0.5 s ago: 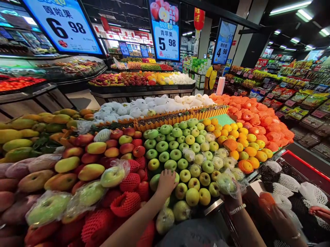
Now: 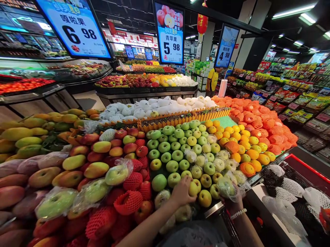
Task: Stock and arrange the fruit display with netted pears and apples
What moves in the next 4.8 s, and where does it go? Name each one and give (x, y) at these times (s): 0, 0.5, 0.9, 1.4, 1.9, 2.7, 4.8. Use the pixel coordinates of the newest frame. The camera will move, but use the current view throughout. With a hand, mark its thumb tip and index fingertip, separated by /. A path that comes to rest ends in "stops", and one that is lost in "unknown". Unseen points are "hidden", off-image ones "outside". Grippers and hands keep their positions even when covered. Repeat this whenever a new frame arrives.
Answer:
plastic-wrapped green apple: (117, 174) (117, 174) (117, 174) (117, 174) (119, 171) (189, 174) (191, 166)
plastic-wrapped green apple: (96, 191) (96, 191) (96, 191) (96, 191) (96, 191) (97, 189) (179, 210)
plastic-wrapped green apple: (57, 203) (57, 203) (57, 203) (57, 203) (57, 203) (57, 203) (162, 196)
plastic-wrapped green apple: (226, 187) (220, 185) (198, 201) (190, 206) (182, 210) (182, 210) hidden
left hand: (195, 197)/(193, 182) (166, 169)/(163, 162) (186, 223)/(190, 210) (184, 224)/(187, 204) (129, 169)/(112, 168) (129, 186)/(122, 179) (165, 201)/(157, 186)
right hand: (232, 181)/(226, 185) (216, 188)/(217, 180) (200, 216)/(193, 193) (194, 202)/(186, 196) (195, 223)/(182, 193) (185, 181)/(188, 165) (181, 202)/(182, 183)

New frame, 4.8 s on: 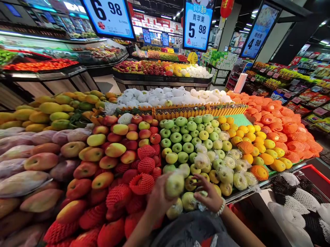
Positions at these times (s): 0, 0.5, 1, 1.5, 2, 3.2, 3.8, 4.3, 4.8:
plastic-wrapped green apple: (174, 185) (187, 187) (184, 183) (193, 199) (204, 182) (181, 188) hidden hidden hidden
red foam net: (142, 184) (142, 184) (142, 184) (142, 184) (142, 184) (137, 187) (89, 211) outside outside
red apple: hidden hidden hidden hidden hidden (143, 185) (114, 200) (122, 185) (124, 191)
left hand: (176, 190)/(169, 175) (181, 198)/(183, 181) (185, 200)/(177, 180) (197, 203)/(185, 186) (171, 203)/(170, 190) (118, 206)/(118, 186) (101, 213)/(111, 194) (4, 207)/(23, 203) outside
right hand: (193, 195)/(193, 176) (180, 199)/(184, 180) (180, 192)/(186, 178) (192, 215)/(188, 184) (203, 189)/(202, 172) (147, 182)/(140, 183) (118, 202)/(121, 183) (114, 187)/(121, 190) unknown

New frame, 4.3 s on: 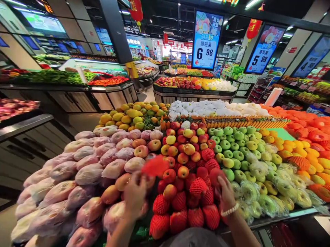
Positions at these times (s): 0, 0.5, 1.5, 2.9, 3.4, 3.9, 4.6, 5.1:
red foam net: (156, 166) (112, 146) stops
red foam net: (199, 188) (199, 188) (204, 198) (212, 196) (111, 148) (106, 160) stops
red foam net: hidden hidden hidden hidden hidden hidden (118, 143) (126, 155)
red apple: (217, 177) (218, 182) (222, 192) hidden hidden hidden hidden hidden
red-yellow apple: hidden hidden (204, 198) hidden (199, 189) stops
red apple: hidden hidden hidden (213, 196) (221, 193) (229, 194) (233, 195) (236, 193)
left hand: (153, 177)/(154, 178) (132, 155)/(129, 153) (203, 207)/(204, 185) (204, 205)/(207, 186) (118, 158)/(108, 153) (158, 165)/(154, 157) (126, 152)/(117, 145) (166, 160)/(164, 153)

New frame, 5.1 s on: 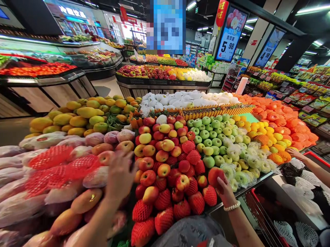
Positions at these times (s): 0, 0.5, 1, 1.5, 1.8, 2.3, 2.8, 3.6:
red foam net: hidden hidden (193, 157) (193, 157) (192, 157) (190, 172) (184, 169) (58, 161)
red-yellow apple: (183, 183) (184, 183) (183, 182) (175, 160) stops
red apple: (216, 177) (215, 182) (196, 172) (197, 171) hidden hidden hidden hidden
red-yellow apple: hidden hidden hidden hidden hidden (182, 171) (186, 177) (195, 155)
left hand: (139, 162)/(137, 154) (178, 192)/(190, 178) (184, 190)/(186, 173) (174, 166)/(176, 154) (175, 166)/(177, 156) (185, 173)/(182, 161) (175, 177)/(180, 165) (64, 161)/(34, 166)
right hand: (217, 177)/(216, 173) (209, 187)/(214, 175) (196, 181)/(195, 165) (200, 173)/(202, 161) (193, 164)/(191, 150) (184, 180)/(192, 170) (181, 189)/(186, 167) (193, 164)/(193, 152)

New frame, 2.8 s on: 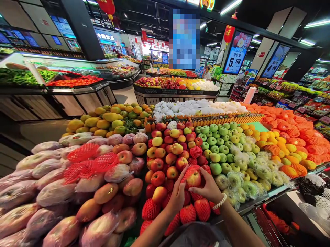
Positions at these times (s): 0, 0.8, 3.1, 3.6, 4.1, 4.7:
red foam net: (192, 172) (91, 156) (106, 148) (106, 148) hidden hidden
red foam net: hidden hidden (218, 171) (167, 157) (100, 152) (107, 151)
red-yellow apple: (194, 180) (202, 161) hidden hidden hidden hidden
left hand: (183, 179)/(188, 168) (95, 156)/(74, 158) (198, 155)/(204, 150) (161, 159)/(162, 153) (116, 154)/(100, 150) (184, 189)/(189, 181)
right hand: (188, 191)/(194, 171) (200, 169)/(201, 157) (217, 172)/(220, 164) (202, 172)/(202, 172) (215, 211)/(213, 193) (216, 214)/(212, 193)

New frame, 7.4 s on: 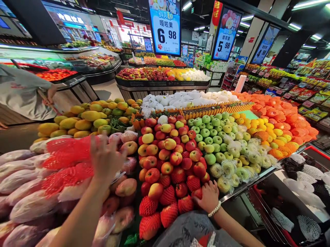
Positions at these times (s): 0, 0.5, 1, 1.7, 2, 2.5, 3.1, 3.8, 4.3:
red foam net: (198, 196) (197, 196) (194, 193) (94, 157) (87, 151) (72, 139) hidden hidden hidden
red-yellow apple: hidden hidden (203, 189) (206, 191) (220, 184) (199, 193) (198, 199) (201, 198) (201, 198)
left hand: (126, 145)/(121, 137) (190, 197)/(196, 191) (194, 189)/(196, 185) (102, 161)/(86, 156) unknown
right hand: (194, 194)/(200, 190) (200, 197)/(199, 187) (197, 200)/(202, 181) (202, 198)/(205, 181) (215, 189)/(221, 176) (199, 202)/(200, 183) (214, 194)/(208, 188) (215, 185)/(213, 167) (199, 177)/(199, 164)

